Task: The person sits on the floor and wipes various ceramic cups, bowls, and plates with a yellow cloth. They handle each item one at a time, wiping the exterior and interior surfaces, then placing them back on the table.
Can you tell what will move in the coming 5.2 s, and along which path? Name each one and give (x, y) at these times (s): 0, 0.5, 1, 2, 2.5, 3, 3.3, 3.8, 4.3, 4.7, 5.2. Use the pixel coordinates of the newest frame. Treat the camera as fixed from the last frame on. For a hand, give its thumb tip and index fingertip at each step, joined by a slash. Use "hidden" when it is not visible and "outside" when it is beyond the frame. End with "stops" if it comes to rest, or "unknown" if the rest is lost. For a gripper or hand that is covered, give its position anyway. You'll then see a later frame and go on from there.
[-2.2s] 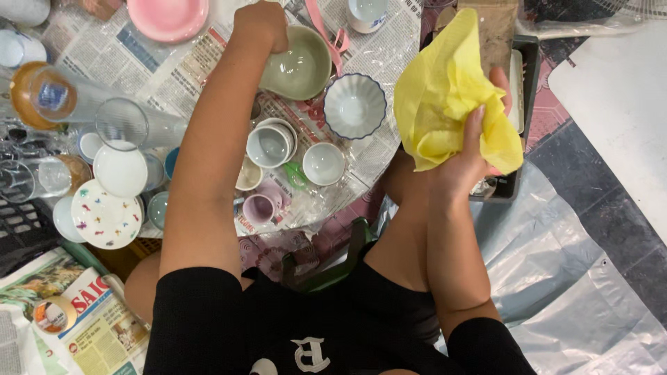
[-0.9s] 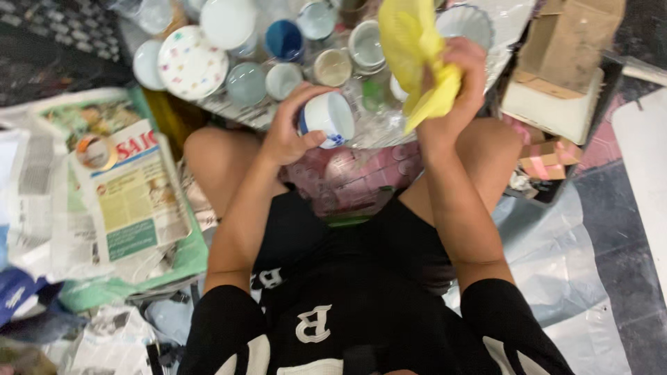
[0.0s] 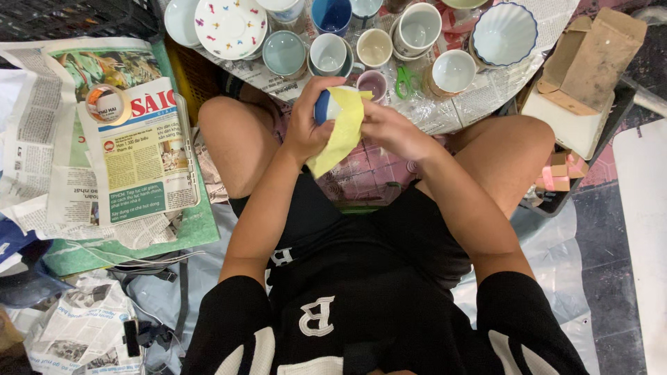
yellow cloth: (340, 127) (348, 114) (346, 108) (367, 108) (492, 82) (476, 81) (476, 85) (479, 82) (490, 68) (489, 74) (481, 77)
blue and white patterned cup: (329, 107) (339, 104) (335, 99) (361, 112) (444, 69) (466, 14) outside stops
left hand: (337, 121)/(338, 83) (323, 96)/(342, 86) (306, 96)/(345, 91) (359, 123)/(364, 93) (423, 69)/(429, 40) unknown
right hand: (359, 135)/(340, 109) (346, 115)/(354, 118) (348, 125)/(345, 113) (374, 111)/(373, 120) (560, 65)/(517, 74) (525, 64)/(503, 90) (518, 67)/(493, 87) (527, 63)/(489, 76) (541, 52)/(490, 68) (538, 53)/(492, 67) (530, 47)/(519, 42)

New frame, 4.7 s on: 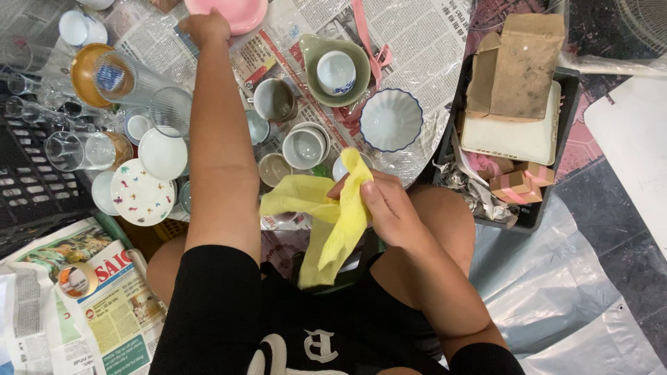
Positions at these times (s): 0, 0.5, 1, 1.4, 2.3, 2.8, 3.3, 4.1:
yellow cloth: (329, 214) (349, 182) (293, 199) (206, 269) (213, 219) (232, 244) (216, 277) (163, 291)
pink plate: (228, 9) (246, 102) (272, 236) (240, 225) (227, 246) (221, 241) (214, 229) (210, 274)
left hand: (221, 14)/(207, 20) (212, 24)/(216, 26) (225, 236)/(234, 202) (189, 244)/(196, 212) (177, 257)/(184, 222) (172, 256)/(179, 224) (171, 254)/(174, 224) (202, 252)/(227, 224)
right hand: (367, 178)/(337, 194) (381, 142)/(374, 134) (313, 207)/(295, 198) (231, 312)/(196, 286) (239, 283)/(209, 246) (265, 284)/(229, 262) (247, 293)/(216, 283) (195, 343)/(153, 313)

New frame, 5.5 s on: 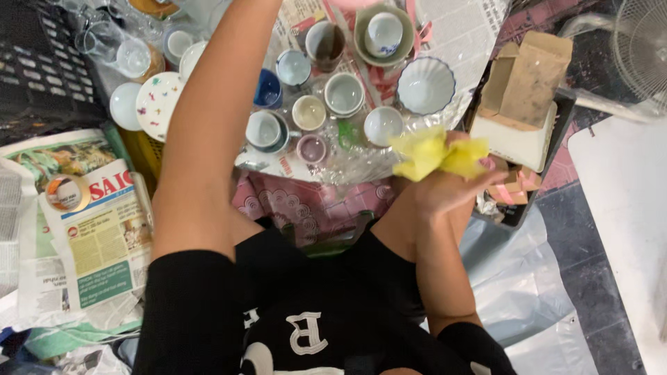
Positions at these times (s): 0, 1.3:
yellow cloth: (438, 155) (500, 166)
right hand: (498, 167)/(466, 146) (517, 175)/(503, 153)

